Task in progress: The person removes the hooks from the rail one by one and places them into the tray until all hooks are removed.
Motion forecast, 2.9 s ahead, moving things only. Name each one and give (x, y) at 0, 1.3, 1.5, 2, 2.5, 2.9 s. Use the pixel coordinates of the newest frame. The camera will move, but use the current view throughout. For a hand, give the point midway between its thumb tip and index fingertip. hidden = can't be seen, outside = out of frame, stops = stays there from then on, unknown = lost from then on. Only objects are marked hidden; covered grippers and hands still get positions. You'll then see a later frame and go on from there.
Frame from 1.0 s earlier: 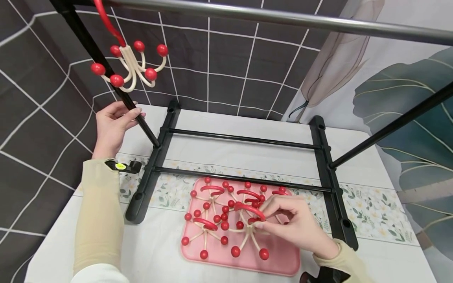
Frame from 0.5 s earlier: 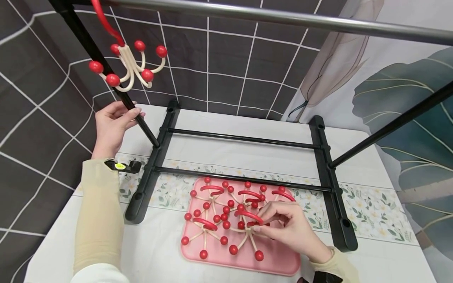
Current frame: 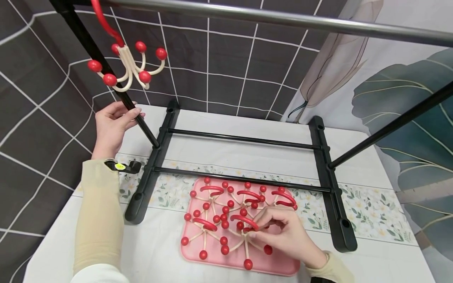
red and cream multi-prong hook: (246, 235) (240, 242) stops
right hand: (257, 234) (252, 242) (254, 240) (273, 204) (267, 160) unknown

